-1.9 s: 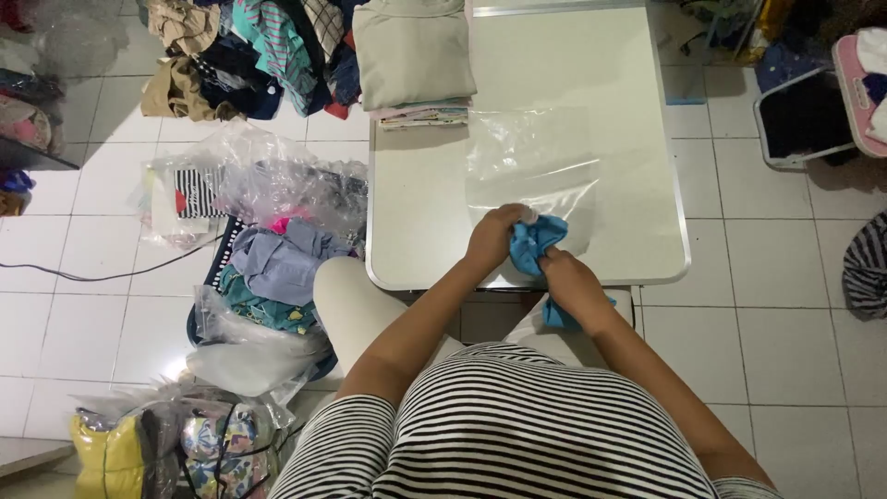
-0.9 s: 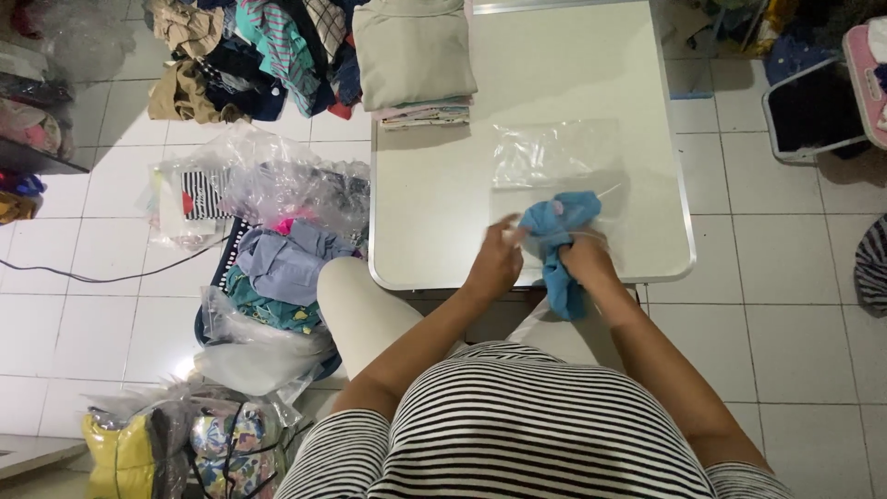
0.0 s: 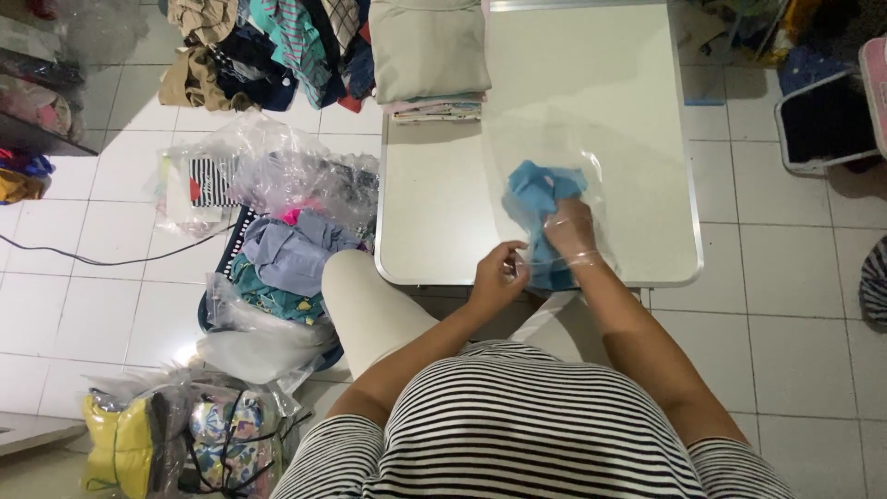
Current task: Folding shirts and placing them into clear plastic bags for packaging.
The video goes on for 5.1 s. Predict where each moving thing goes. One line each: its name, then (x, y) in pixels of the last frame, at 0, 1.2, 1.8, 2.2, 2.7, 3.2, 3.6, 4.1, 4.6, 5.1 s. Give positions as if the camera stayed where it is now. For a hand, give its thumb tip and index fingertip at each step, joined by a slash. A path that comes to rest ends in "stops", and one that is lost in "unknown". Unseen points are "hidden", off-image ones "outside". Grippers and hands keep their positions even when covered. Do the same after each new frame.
blue folded shirt: (545, 219) (551, 197) (543, 192) (543, 191) (542, 187) (545, 193) (542, 196) (544, 190) (544, 190) (552, 197)
clear plastic bag: (547, 201) (552, 210) (545, 208) (546, 205) (545, 203) (550, 207) (545, 210) (545, 209) (546, 209) (553, 219)
left hand: (523, 268)/(524, 247) (501, 300)/(505, 284) (499, 304)/(498, 290) (511, 303)/(511, 285) (508, 298)/(508, 284) (501, 300)/(503, 288) (499, 304)/(501, 292) (499, 304)/(501, 288) (495, 304)/(497, 292) (446, 270)/(447, 258)
right hand: (555, 213)/(557, 206) (519, 217)/(535, 184) (510, 223)/(522, 186) (503, 172)/(501, 152) (506, 187)/(506, 164) (547, 187)/(557, 161) (548, 165)/(575, 147) (521, 201)/(543, 173) (509, 213)/(533, 188) (539, 343)/(529, 329)

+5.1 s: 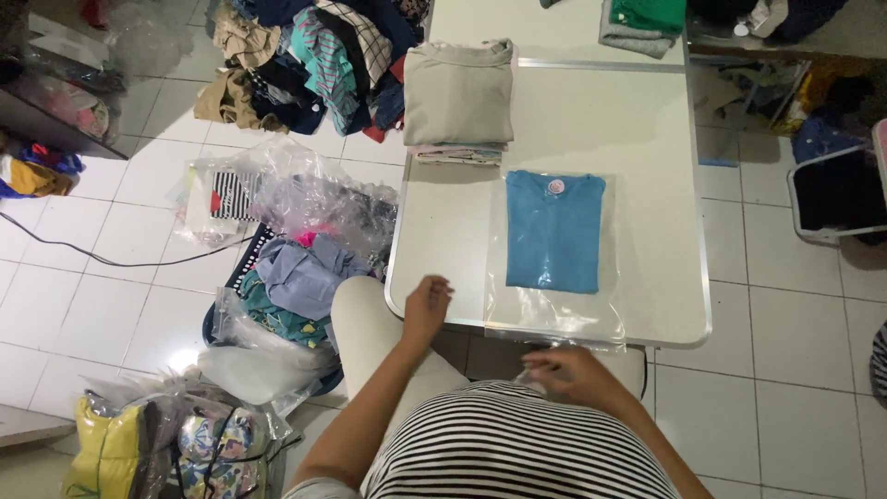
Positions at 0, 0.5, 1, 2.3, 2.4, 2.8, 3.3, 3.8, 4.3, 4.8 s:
blue folded shirt: (554, 231) (541, 226) (535, 230) (542, 223) stops
clear plastic bag: (554, 254) (541, 247) (533, 252) (542, 243) (542, 243) (545, 245) stops
left hand: (445, 295)/(447, 284) (518, 222)/(520, 209) (540, 221)/(543, 193) (536, 287)/(538, 256) (532, 287)/(533, 255) (528, 287)/(516, 249) (506, 287)/(487, 253) (525, 295)/(514, 252) (522, 310)/(524, 273) (503, 331)/(501, 281)
right hand: (533, 377)/(523, 361) (565, 218)/(588, 194) (545, 208)/(555, 183) (517, 268)/(526, 237) (515, 268)/(526, 237) (528, 267)/(546, 238) (547, 270)/(569, 245) (533, 282)/(547, 249) (529, 289)/(536, 258) (532, 290)/(539, 259)

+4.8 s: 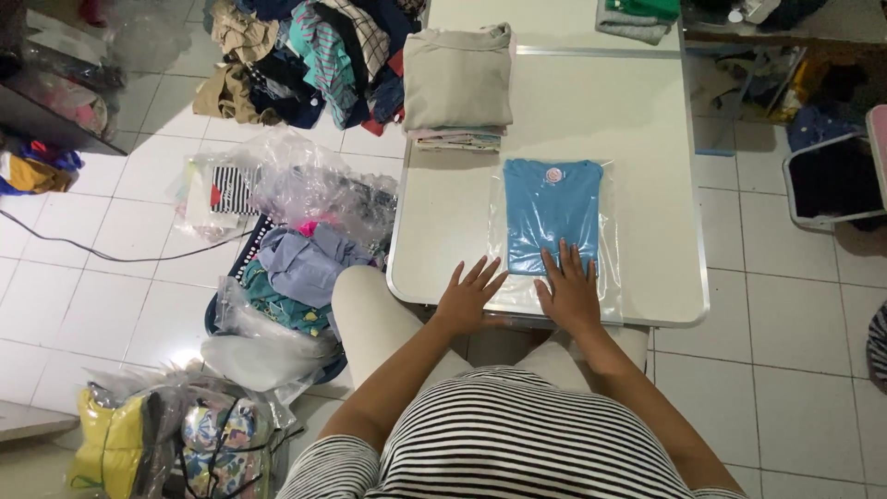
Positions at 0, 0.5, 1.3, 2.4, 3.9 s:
left hand: (508, 322)/(506, 273) (496, 332)/(505, 276) (486, 318)/(513, 289) (503, 310)/(512, 286) (499, 324)/(512, 284)
right hand: (537, 281)/(544, 252) (536, 282)/(541, 252) (514, 318)/(521, 271) (561, 286)/(571, 257) (565, 282)/(571, 257)

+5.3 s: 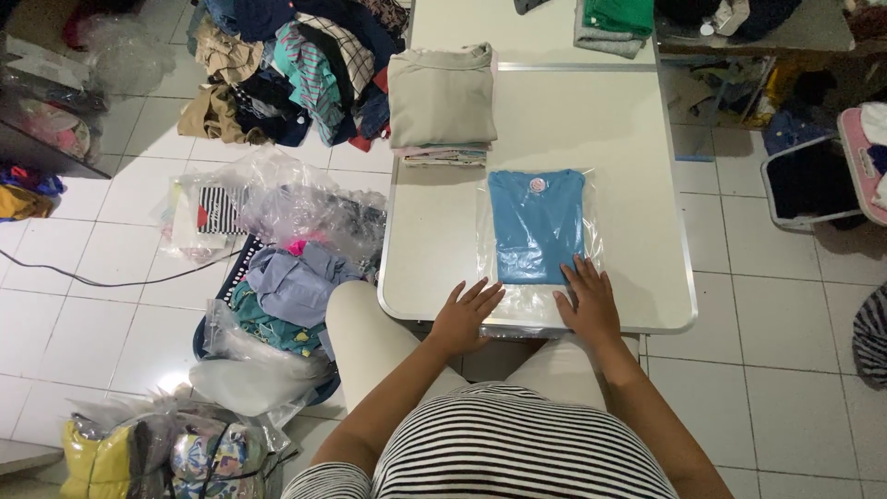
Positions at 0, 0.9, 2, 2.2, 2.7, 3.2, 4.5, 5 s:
right hand: (556, 290)/(562, 266) (557, 290)/(562, 266) (557, 291)/(562, 266) (556, 290)/(562, 266) (549, 295)/(569, 259) (543, 304)/(558, 265) stops

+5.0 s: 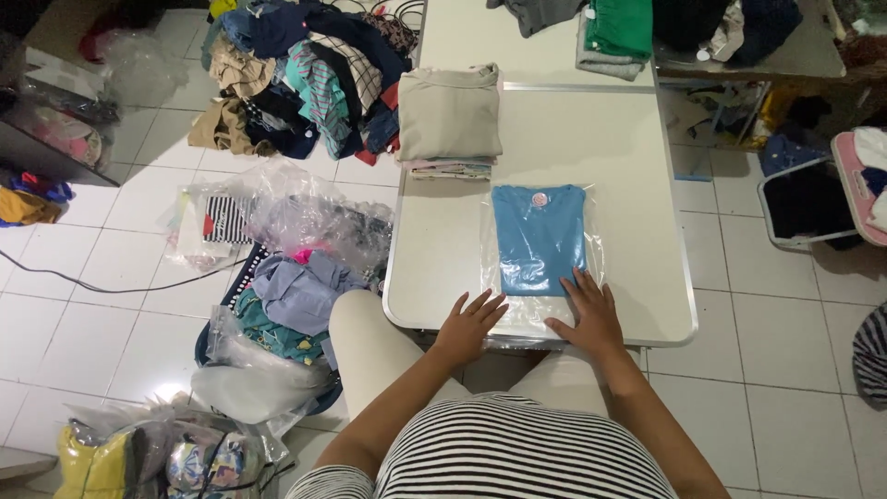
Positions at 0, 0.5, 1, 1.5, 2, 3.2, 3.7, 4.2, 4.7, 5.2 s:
left hand: (486, 343)/(505, 305) (499, 341)/(520, 300) (493, 349)/(508, 329) (496, 347)/(521, 322) (500, 344)/(520, 322) (489, 341)/(517, 314) (495, 338)/(514, 309) (493, 349)/(517, 311) (485, 339)/(502, 309) (499, 329)/(503, 318)
right hand: (545, 319)/(560, 279) (520, 313)/(523, 276) (501, 302)/(513, 272) (495, 273)/(498, 247) (531, 241)/(550, 221) (538, 288)/(550, 261) (533, 298)/(546, 271) (528, 311)/(537, 277) (579, 314)/(598, 291) (520, 332)/(515, 326)

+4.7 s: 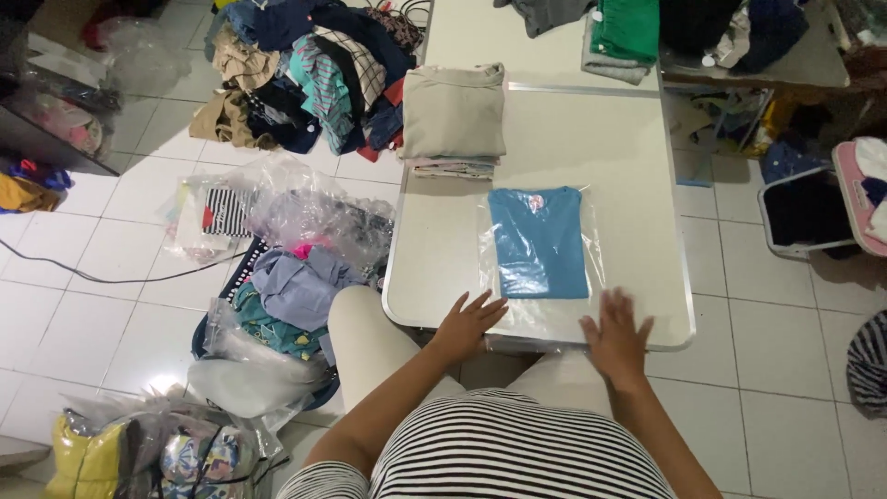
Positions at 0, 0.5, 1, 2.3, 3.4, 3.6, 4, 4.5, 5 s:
left hand: (488, 339)/(506, 309) (502, 330)/(506, 318) (503, 333)/(504, 326) stops
right hand: (583, 317)/(603, 294) (524, 333)/(519, 327) (521, 334)/(518, 333) (519, 334)/(515, 331) (521, 335)/(518, 334) (521, 334)/(516, 334) (520, 337)/(515, 329) (516, 330)/(513, 329) (516, 330)/(512, 333)

